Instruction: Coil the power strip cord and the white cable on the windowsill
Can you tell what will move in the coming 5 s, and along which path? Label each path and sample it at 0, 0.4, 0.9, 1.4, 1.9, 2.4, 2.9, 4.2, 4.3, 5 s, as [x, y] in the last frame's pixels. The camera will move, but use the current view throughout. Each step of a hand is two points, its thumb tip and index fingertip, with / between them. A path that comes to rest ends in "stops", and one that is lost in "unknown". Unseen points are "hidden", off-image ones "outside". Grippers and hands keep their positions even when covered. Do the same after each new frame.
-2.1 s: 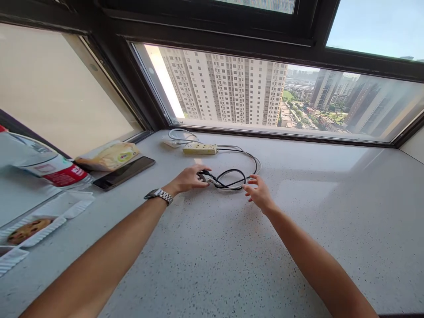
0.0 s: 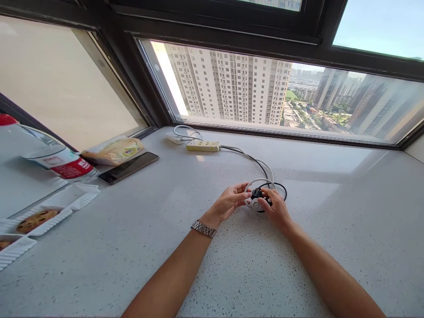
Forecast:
white power strip with white cable: [261, 187] [261, 187] [263, 186] [248, 169] [245, 172] [247, 173] [251, 176] [250, 167] [249, 167] [264, 181]
left hand: [253, 192]/[254, 184] [258, 179]/[259, 186] [263, 197]/[257, 183] [237, 162]/[233, 160] [225, 179]/[223, 175] [225, 174]/[227, 180] [235, 178]/[243, 183] [263, 181]/[258, 180] [258, 178]/[255, 178] [280, 201]/[280, 202]
right hand: [259, 197]/[258, 191] [276, 190]/[270, 184] [262, 193]/[261, 191] [271, 193]/[271, 200] [277, 197]/[277, 186] [246, 209]/[258, 191] [282, 203]/[284, 194] [356, 200]/[359, 199] [350, 198]/[353, 196] [355, 178]/[355, 178]

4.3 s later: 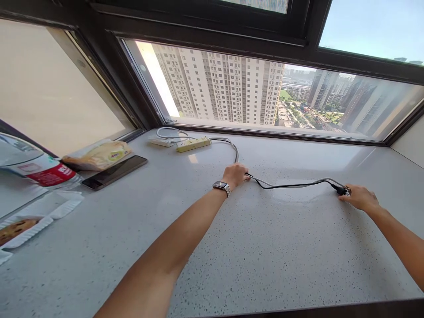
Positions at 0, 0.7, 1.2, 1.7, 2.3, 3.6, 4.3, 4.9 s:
white power strip with white cable: [242, 168] [256, 182] [261, 188] [264, 202] [261, 202] hidden [261, 176] [261, 176]
left hand: [251, 179]/[248, 178] [272, 200]/[273, 201] [269, 179]/[268, 179] [266, 196]/[271, 194] [260, 218]/[264, 215] [296, 191]/[300, 193] [298, 195]/[300, 196] [273, 196]/[273, 194]
right hand: [340, 195]/[343, 192] [343, 175]/[344, 175] [321, 179]/[314, 179] [333, 205]/[342, 210] [315, 223]/[320, 224] unknown

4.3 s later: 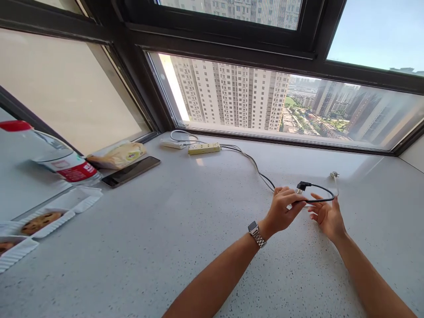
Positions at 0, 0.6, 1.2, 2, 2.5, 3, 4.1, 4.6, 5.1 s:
yellow power strip with black cord: [204, 149] [206, 149] [214, 147] [208, 149] [204, 148] [205, 149] [205, 149] [243, 162] [247, 166]
white power strip with white cable: [265, 179] [265, 179] [265, 179] [301, 177] [284, 162] [270, 178] stops
left hand: [304, 201]/[306, 203] [278, 201]/[278, 199] [295, 208]/[296, 197] [303, 177]/[300, 182] [304, 175]/[304, 171] [287, 187]/[288, 184] [202, 175]/[222, 187] [164, 176]/[161, 188] [277, 216]/[272, 214]
right hand: [333, 194]/[310, 195] [365, 194]/[359, 197] [421, 206]/[414, 201] [311, 183]/[309, 186] [302, 196]/[297, 188] [274, 269]/[266, 263] [273, 222]/[275, 218] [296, 190]/[306, 202] [275, 211]/[275, 220]

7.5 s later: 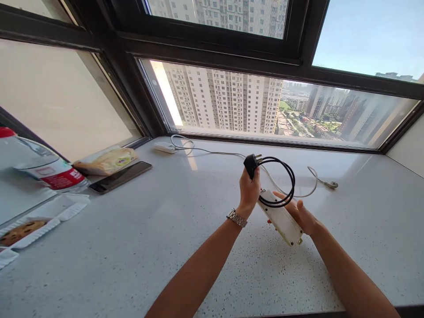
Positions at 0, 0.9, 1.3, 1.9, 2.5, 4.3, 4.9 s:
yellow power strip with black cord: [280, 216] [371, 188] [395, 180] [370, 214] [381, 199] stops
white power strip with white cable: [264, 170] [264, 170] [264, 170] [264, 170] [256, 165] [258, 216] [265, 211]
left hand: [261, 166]/[258, 171] [266, 207]/[265, 214] [266, 211]/[264, 218] [268, 215]/[267, 220] [268, 215]/[267, 219] unknown

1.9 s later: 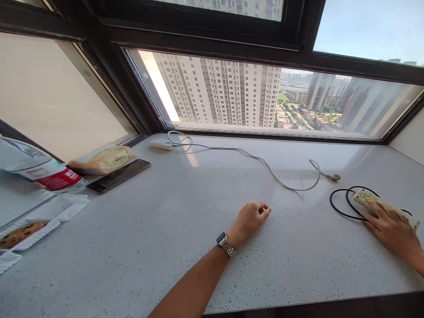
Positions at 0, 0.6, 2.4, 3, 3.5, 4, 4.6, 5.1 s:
yellow power strip with black cord: [374, 205] [389, 190] stops
white power strip with white cable: [257, 159] [256, 158] [260, 211] [266, 206] [195, 188] [256, 176] [245, 175] [276, 191]
right hand: [368, 218]/[361, 210] [328, 179]/[331, 173] [295, 163]/[303, 165] [277, 174]/[280, 168] [285, 172]/[295, 179] [290, 160]/[290, 174] [296, 162]/[298, 170] [304, 187]/[313, 198]

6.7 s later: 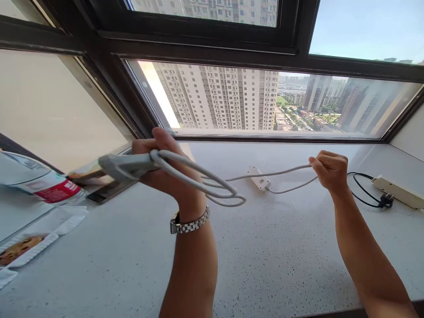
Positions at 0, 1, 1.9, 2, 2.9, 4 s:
white power strip with white cable: [215, 184] [293, 205] [229, 174] [239, 175] [275, 191] [286, 187]
left hand: [159, 120]/[172, 152] [304, 179]/[298, 173] unknown
right hand: [311, 158]/[318, 176] [315, 148]/[298, 146] [261, 206]/[260, 198] [266, 202]/[267, 198] [277, 177]/[284, 188] [265, 188]/[272, 177]

